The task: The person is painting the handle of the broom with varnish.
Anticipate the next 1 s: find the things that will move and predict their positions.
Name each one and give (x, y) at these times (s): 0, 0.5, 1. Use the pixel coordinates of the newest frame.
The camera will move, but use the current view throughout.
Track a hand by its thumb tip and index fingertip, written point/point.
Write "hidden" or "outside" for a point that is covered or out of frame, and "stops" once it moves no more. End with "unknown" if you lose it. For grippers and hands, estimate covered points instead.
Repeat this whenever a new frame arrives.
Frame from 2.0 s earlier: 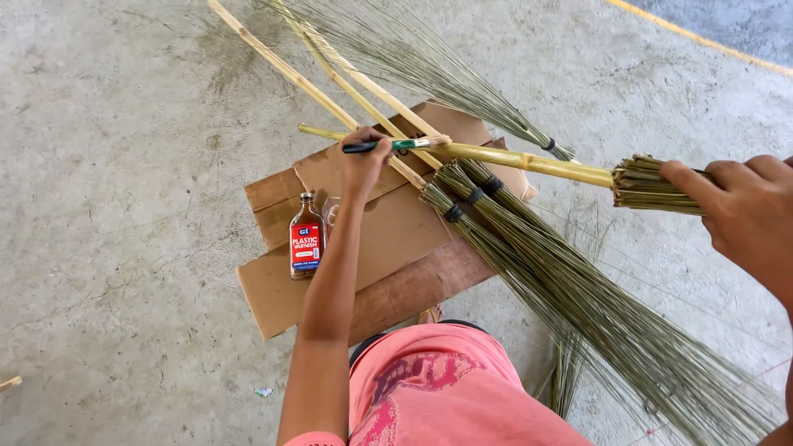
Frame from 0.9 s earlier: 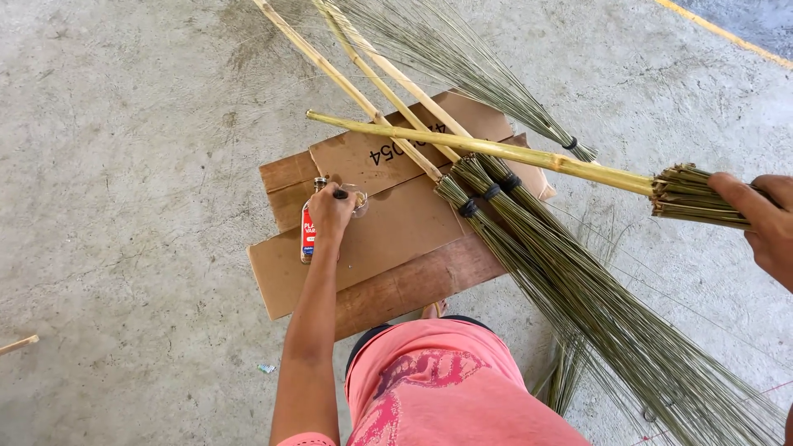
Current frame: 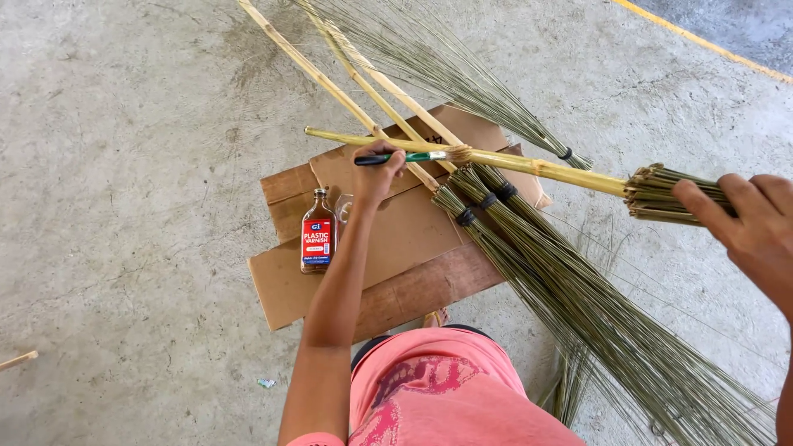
green and black paintbrush: (411, 157) (392, 153) (414, 152)
left hand: (402, 153)/(404, 155) (384, 151)/(385, 149) (403, 161)/(405, 150)

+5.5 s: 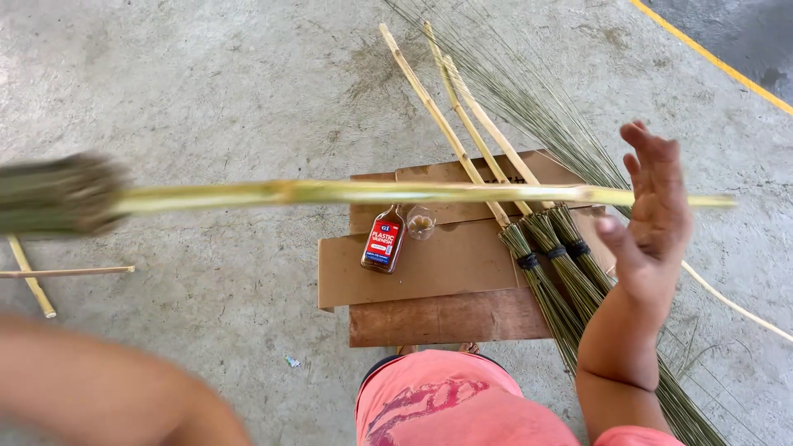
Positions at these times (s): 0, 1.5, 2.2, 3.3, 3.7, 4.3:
green and black paintbrush: hidden (338, 174) (322, 193) (357, 188) (397, 188) (418, 192)
stick broom with yellow-green handle: hidden (630, 203) (614, 222) (594, 208) (601, 203) (600, 207)
right hand: (597, 214)/(660, 135) (610, 181)/(610, 159) (574, 197)/(597, 186) (550, 188)/(572, 162) (548, 178)/(577, 145) (538, 178)/(564, 151)

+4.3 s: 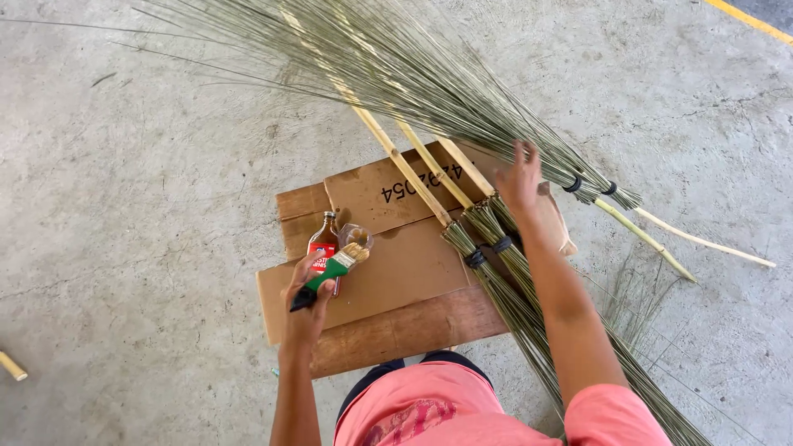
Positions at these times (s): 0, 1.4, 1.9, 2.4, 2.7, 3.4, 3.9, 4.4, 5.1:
green and black paintbrush: (331, 269) (318, 254) (321, 253) (298, 257) (270, 258) (252, 267) (244, 270) (228, 280) (175, 299)
stick broom with pale wooden handle: (473, 258) (433, 269) (446, 288) (455, 314) (455, 313) (414, 278) (400, 272) (388, 267) (392, 299)
left hand: (332, 277)/(319, 254) (320, 259)/(321, 249) (323, 256)/(326, 248) (300, 259)/(302, 253) (255, 253)/(263, 253) (227, 263)/(241, 269) (215, 268)/(232, 273) (192, 278)/(214, 280) (144, 305)/(160, 305)
right hand: (492, 177)/(517, 143) (417, 269)/(436, 241) (431, 270)/(439, 257) (433, 282)/(447, 275) (450, 317)/(459, 308) (413, 285)/(413, 259) (394, 274)/(401, 251) (379, 264)/(387, 250) (378, 293)/(385, 279)

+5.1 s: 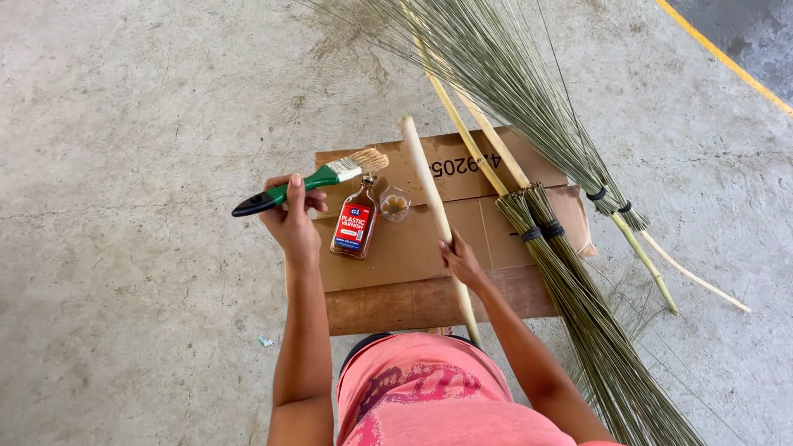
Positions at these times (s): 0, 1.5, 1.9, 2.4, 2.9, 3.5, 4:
green and black paintbrush: (317, 178) (392, 166) (390, 168) (391, 155) (452, 168) (406, 132) (377, 83)
stick broom with pale wooden handle: (451, 251) (452, 261) (444, 244) (443, 237) (441, 234) (450, 229) (457, 235)
left hand: (295, 175)/(301, 182) (407, 175)/(396, 179) (408, 177)/(396, 180) (415, 165)/(402, 172) (450, 158)/(441, 157) (421, 127)/(408, 129) (386, 63)/(379, 79)
right hand: (440, 243)/(444, 235) (433, 224)/(434, 222) (425, 231)/(436, 231) (426, 230)/(440, 230) (424, 230)/(440, 231) (435, 226)/(445, 216) (451, 219)/(450, 210)

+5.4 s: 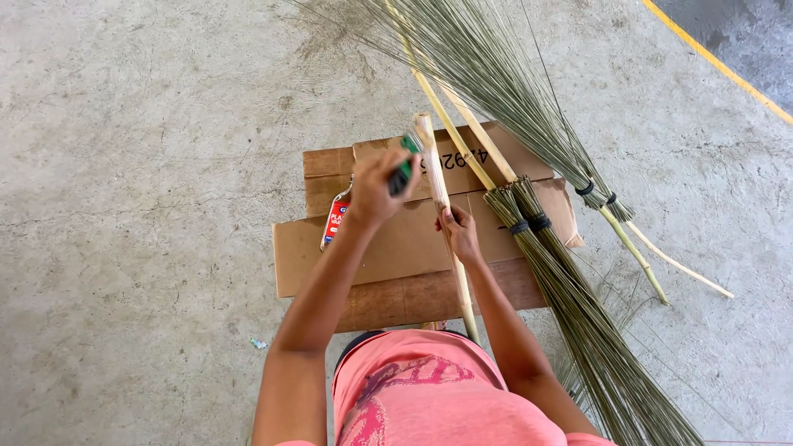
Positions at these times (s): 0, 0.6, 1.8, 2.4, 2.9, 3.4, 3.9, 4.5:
green and black paintbrush: (406, 155) (367, 140) (359, 191) (409, 180) (409, 151) (397, 154) (406, 159) (421, 126)
stick broom with pale wooden handle: (451, 238) (477, 246) (458, 247) (460, 245) (458, 245) (454, 230) (440, 220) (443, 219)
left hand: (419, 160)/(410, 162) (384, 140)/(378, 145) (365, 187)/(360, 188) (416, 182)/(408, 177) (429, 160)/(418, 161) (412, 152)/(403, 152) (417, 150)/(406, 154) (431, 134)/(422, 121)
right hand: (445, 206)/(437, 209) (469, 203)/(454, 217) (452, 208)/(439, 218) (450, 206)/(439, 203) (448, 207)/(438, 202) (443, 210)/(442, 212) (437, 212)/(430, 222) (437, 212)/(436, 218)

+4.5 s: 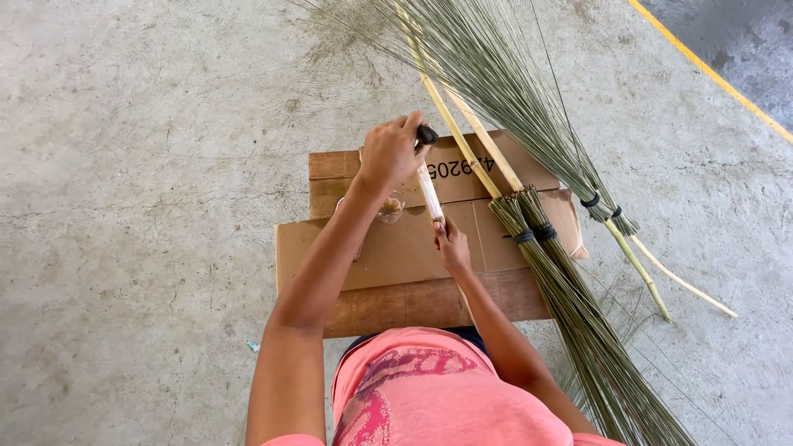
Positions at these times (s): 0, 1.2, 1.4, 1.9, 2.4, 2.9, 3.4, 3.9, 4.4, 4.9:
green and black paintbrush: (423, 136) (399, 167) (415, 192) (406, 182) (386, 174) (407, 208) (367, 185) (400, 219) (394, 193) (353, 175)
stick broom with pale wooden handle: (441, 228) (437, 236) (437, 231) (437, 233) (439, 234) (439, 232) (445, 242) stops
left hand: (432, 144)/(424, 132) (417, 173)/(406, 176) (427, 183)/(416, 185) (425, 188)/(415, 184) (405, 175)/(396, 181) (416, 199)/(406, 205) (372, 202)/(367, 189) (405, 222)/(405, 213) (402, 209)/(400, 200) (365, 185)/(359, 179)
right hand: (435, 221)/(434, 227) (442, 218)/(428, 231) (431, 220)/(424, 221) (423, 233)/(432, 226) (433, 221)/(428, 223) (436, 222)/(429, 225) (445, 224)/(434, 232) stops

